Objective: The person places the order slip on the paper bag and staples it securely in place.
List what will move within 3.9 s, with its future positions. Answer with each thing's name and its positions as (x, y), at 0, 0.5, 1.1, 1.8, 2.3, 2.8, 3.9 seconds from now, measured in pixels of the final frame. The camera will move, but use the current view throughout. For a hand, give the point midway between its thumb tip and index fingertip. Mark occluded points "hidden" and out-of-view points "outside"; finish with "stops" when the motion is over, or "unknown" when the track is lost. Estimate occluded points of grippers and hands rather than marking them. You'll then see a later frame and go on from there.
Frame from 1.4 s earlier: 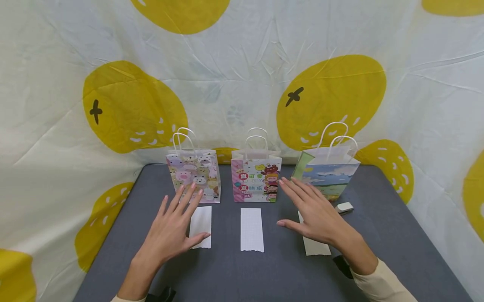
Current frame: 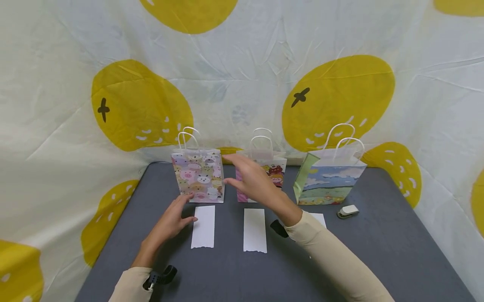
pastel animal-print paper bag: (200, 175) (200, 175) (200, 176) (198, 180) (200, 184) (201, 186) (201, 189)
white paper order slip: (203, 226) (203, 226) (204, 226) (195, 190) (195, 183) (196, 181) (199, 181)
left hand: (199, 208) (202, 211) (203, 215) (188, 185) (188, 176) (188, 174) (192, 171)
right hand: (228, 170) (213, 156) (213, 154) (209, 161) (209, 164) (205, 166) (206, 168)

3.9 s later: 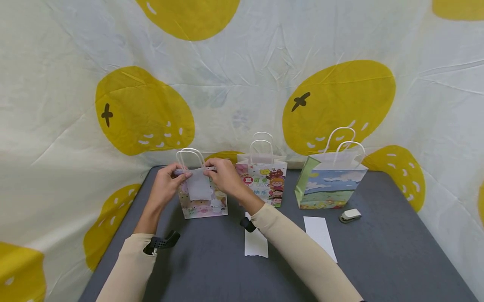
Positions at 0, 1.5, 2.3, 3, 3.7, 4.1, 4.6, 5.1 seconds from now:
right hand: (206, 171) (218, 169) (275, 185) (321, 196) (348, 204) (356, 209) (358, 214) (357, 216)

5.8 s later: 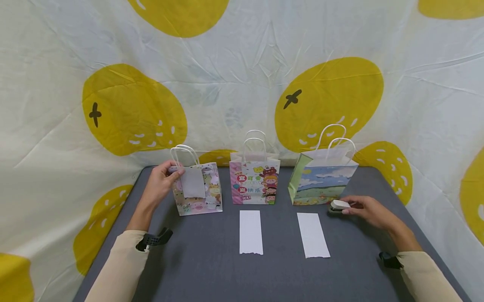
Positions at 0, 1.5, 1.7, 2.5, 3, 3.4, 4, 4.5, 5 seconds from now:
small white stapler: (339, 206) (294, 183) (282, 179) (239, 158) (221, 147) (208, 145) (195, 150) (188, 159) (187, 160)
right hand: (347, 208) (302, 180) (288, 175) (242, 153) (223, 143) (211, 141) (200, 145) (191, 153) (190, 155)

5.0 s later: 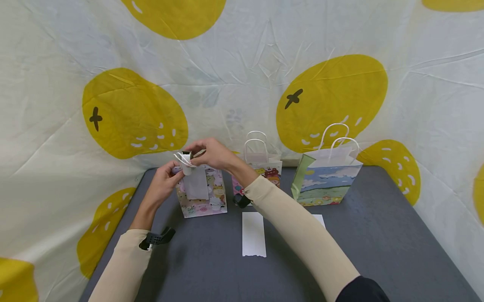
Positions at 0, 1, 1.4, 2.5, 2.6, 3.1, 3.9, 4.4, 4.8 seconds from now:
right hand: (190, 157) (189, 160) (192, 158) (195, 157) (195, 157) (197, 166) (198, 162) (196, 169) (195, 170)

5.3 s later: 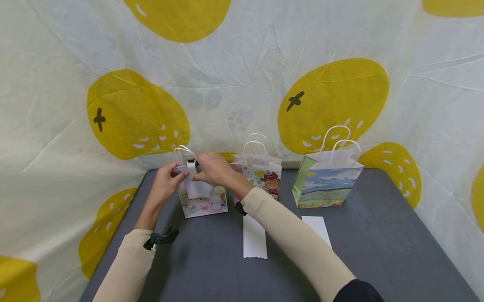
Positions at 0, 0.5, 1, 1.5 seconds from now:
small white stapler: (192, 170) (192, 169) (192, 169) (194, 158)
right hand: (196, 172) (197, 171) (195, 168) (191, 156)

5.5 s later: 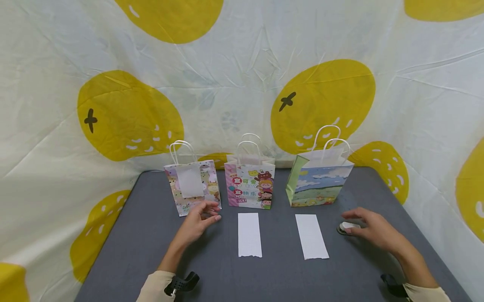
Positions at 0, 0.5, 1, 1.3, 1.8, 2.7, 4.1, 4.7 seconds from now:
white paper order slip: (250, 235) (250, 235) (250, 235) (250, 235) (247, 235) (244, 238) (253, 188) (251, 181)
left hand: (224, 212) (235, 212) (243, 213) (245, 215) (246, 218) (247, 222) (248, 175) (241, 163)
right hand: (349, 224) (324, 205) (299, 183) (287, 171) (268, 162) (264, 163) (259, 168) (259, 168)

